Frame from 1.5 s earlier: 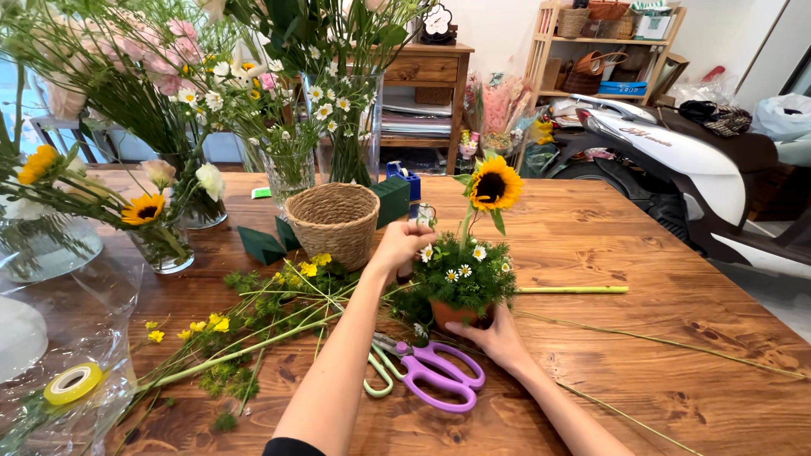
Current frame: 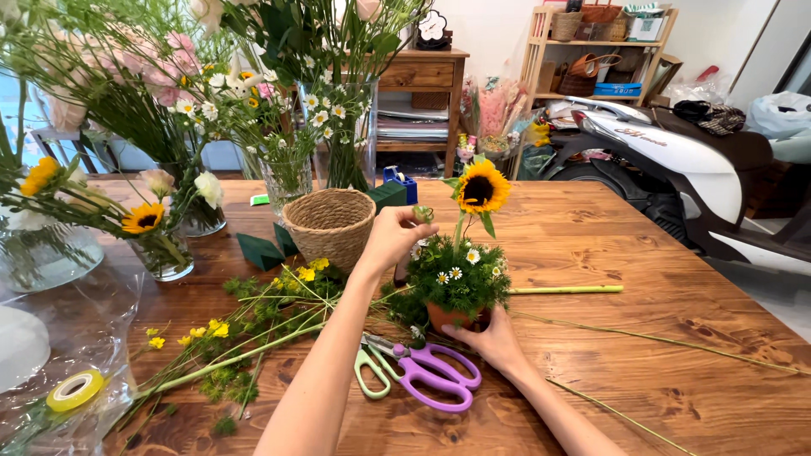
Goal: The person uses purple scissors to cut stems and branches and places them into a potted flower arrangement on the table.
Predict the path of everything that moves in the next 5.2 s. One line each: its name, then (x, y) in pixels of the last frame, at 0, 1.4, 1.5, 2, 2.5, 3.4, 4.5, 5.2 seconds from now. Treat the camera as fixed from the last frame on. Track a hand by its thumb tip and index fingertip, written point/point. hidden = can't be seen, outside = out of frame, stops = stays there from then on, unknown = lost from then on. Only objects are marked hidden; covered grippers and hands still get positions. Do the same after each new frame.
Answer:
left hand: (437, 232)/(432, 229) (433, 256)/(441, 252) (434, 256)/(443, 253) (421, 261)/(440, 255) (422, 256)/(436, 252) (423, 255)/(434, 251) (355, 268)/(357, 262) (346, 292)/(350, 292)
right hand: (436, 327)/(457, 303) (431, 329)/(457, 309) (431, 329)/(456, 308) (426, 327)/(454, 313) (436, 328)/(458, 308) (432, 323)/(457, 306) (438, 333)/(458, 328) (433, 396)/(420, 348)

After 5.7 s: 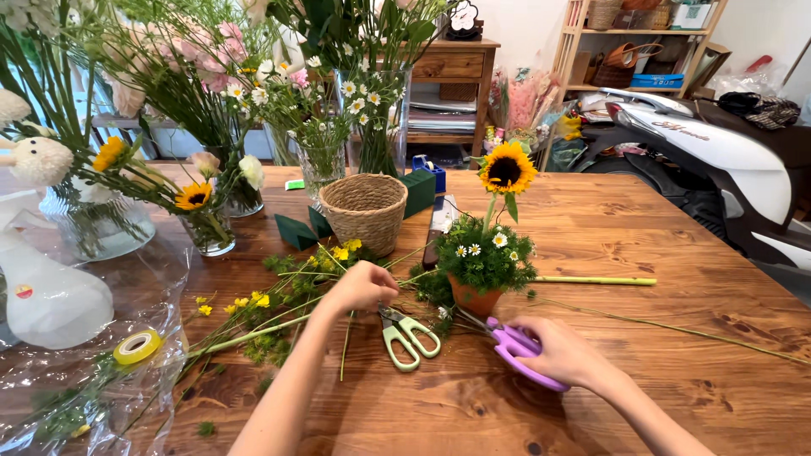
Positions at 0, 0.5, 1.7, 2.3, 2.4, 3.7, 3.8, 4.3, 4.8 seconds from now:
purple scissors: (517, 350) (526, 355) (504, 361) (502, 361) (501, 361) (484, 369) (484, 369) (481, 366) (478, 356)
left hand: (394, 294)/(399, 296) (426, 336)/(432, 333) (396, 299)/(402, 296) (341, 264)/(346, 261) (372, 292)/(365, 291) (355, 268)/(356, 270) (344, 264)/(344, 265) (374, 270)/(377, 273) (396, 272)/(394, 282)
right hand: (500, 350)/(502, 339) (509, 358)/(514, 345) (504, 373)/(492, 338) (507, 378)/(489, 341) (503, 377)/(487, 339) (481, 381)/(474, 350) (483, 383)/(474, 351) (478, 380)/(470, 348) (475, 369)/(469, 336)

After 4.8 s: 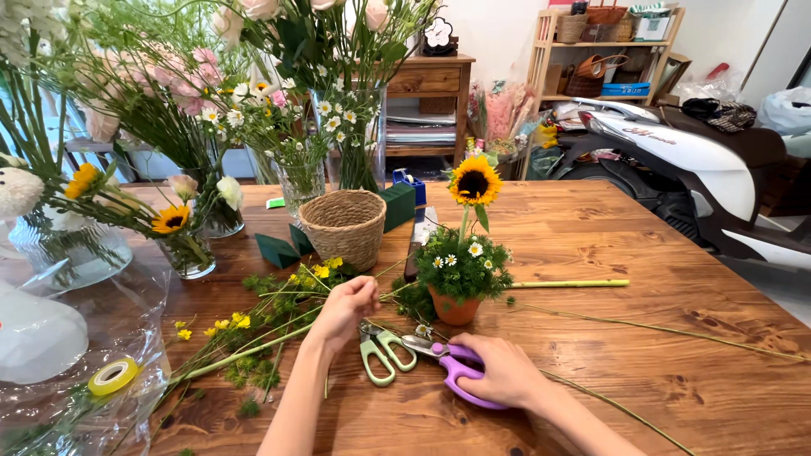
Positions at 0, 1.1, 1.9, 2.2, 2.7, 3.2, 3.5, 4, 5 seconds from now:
purple scissors: (460, 365) (469, 377) (425, 351) (416, 263) (476, 115) (506, 37) outside (599, 12) outside
terracotta pot with sunflower arrangement: (460, 274) (474, 277) (494, 273) stops
left hand: (375, 285)/(374, 295) (470, 318)/(448, 288) (332, 217)/(345, 207) (350, 164)/(362, 154) (415, 75)/(429, 68) (434, 14)/(449, 6) outside (497, 11)/(498, 15) (519, 27)/(520, 35)
right hand: (457, 378)/(450, 346) (471, 393)/(458, 360) (400, 356)/(405, 349) (393, 252)/(393, 253) (449, 98)/(453, 116) (480, 18)/(485, 38) outside (583, 5)/(580, 8) outside

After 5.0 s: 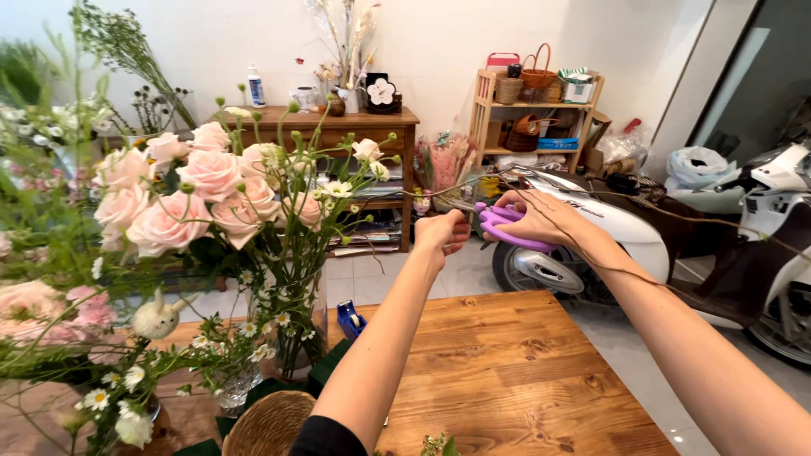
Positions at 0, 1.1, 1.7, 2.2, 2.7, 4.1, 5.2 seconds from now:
purple scissors: (502, 224) (499, 225) (517, 253) (484, 260) (449, 230) (415, 229) (502, 262)
short bare brown twig: hidden hidden (450, 254) (398, 291) (378, 258) (399, 264) (442, 266)
left hand: (464, 219)/(465, 221) (464, 222)/(463, 221) (438, 222)/(442, 223) (397, 259)/(399, 254) (379, 219)/(382, 215) (389, 234)/(393, 234) (452, 227)/(453, 231)
right hand: (487, 234)/(494, 212) (486, 233)/(484, 215) (499, 261)/(499, 245) (469, 267)/(470, 251) (440, 235)/(436, 217) (408, 237)/(410, 218) (490, 269)/(492, 252)

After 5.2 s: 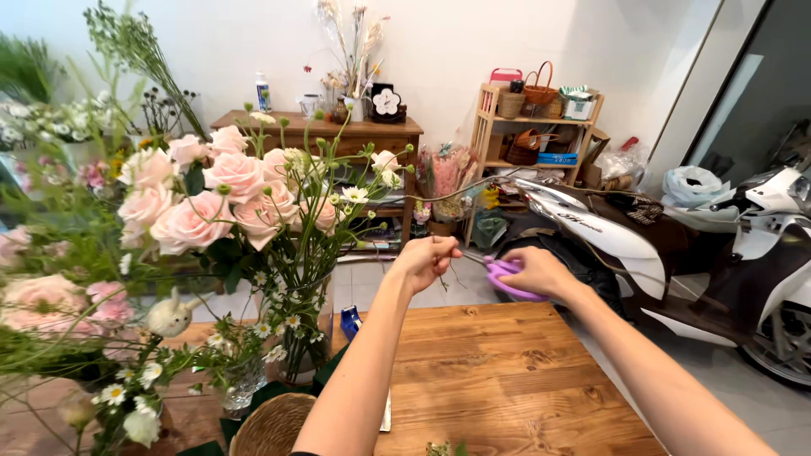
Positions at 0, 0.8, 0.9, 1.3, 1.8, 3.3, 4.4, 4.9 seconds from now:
purple scissors: (504, 275) (661, 310) (668, 310) (683, 292) (677, 280) outside outside outside
brown twig with a green leaf tuft: hidden hidden hidden hidden hidden (374, 398) outside outside
left hand: (456, 240)/(456, 243) (594, 178)/(606, 185) (602, 184)/(614, 194) (652, 216)/(661, 203) (676, 214)/(692, 217) (372, 444)/(369, 445) outside outside
right hand: (493, 282)/(494, 265) (631, 309)/(646, 270) (637, 309)/(652, 269) (656, 292)/(670, 251) (640, 275)/(664, 231) outside/(552, 452) outside outside

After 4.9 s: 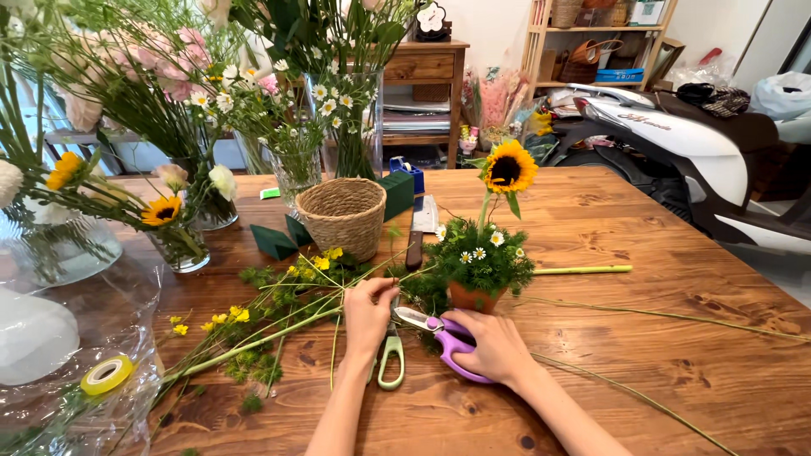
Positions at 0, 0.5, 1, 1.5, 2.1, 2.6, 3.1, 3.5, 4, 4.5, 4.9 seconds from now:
purple scissors: (454, 341) (444, 341) (440, 344) (443, 345) (451, 360) stops
brown twig with a green leaf tuft: (392, 251) (392, 256) (401, 257) (408, 270) (444, 288) (597, 217) (531, 218) (531, 219) (534, 216) (527, 238) (526, 236)
left hand: (397, 289)/(399, 281) (402, 291)/(398, 298) (406, 295)/(400, 302) (399, 286)/(401, 291) (436, 319)/(439, 323) (413, 294)/(419, 292) (417, 297)/(422, 296) (417, 297)/(422, 295) (419, 295)/(425, 300) stops
right hand: (448, 351)/(444, 315) (440, 353)/(447, 322) (438, 352)/(440, 325) (439, 353)/(446, 331) (437, 312)/(434, 310) (563, 219)/(563, 219) (515, 244)/(513, 239) (518, 246)/(513, 241) (521, 246)/(514, 246) (529, 279)/(520, 252) (535, 289)/(515, 264)

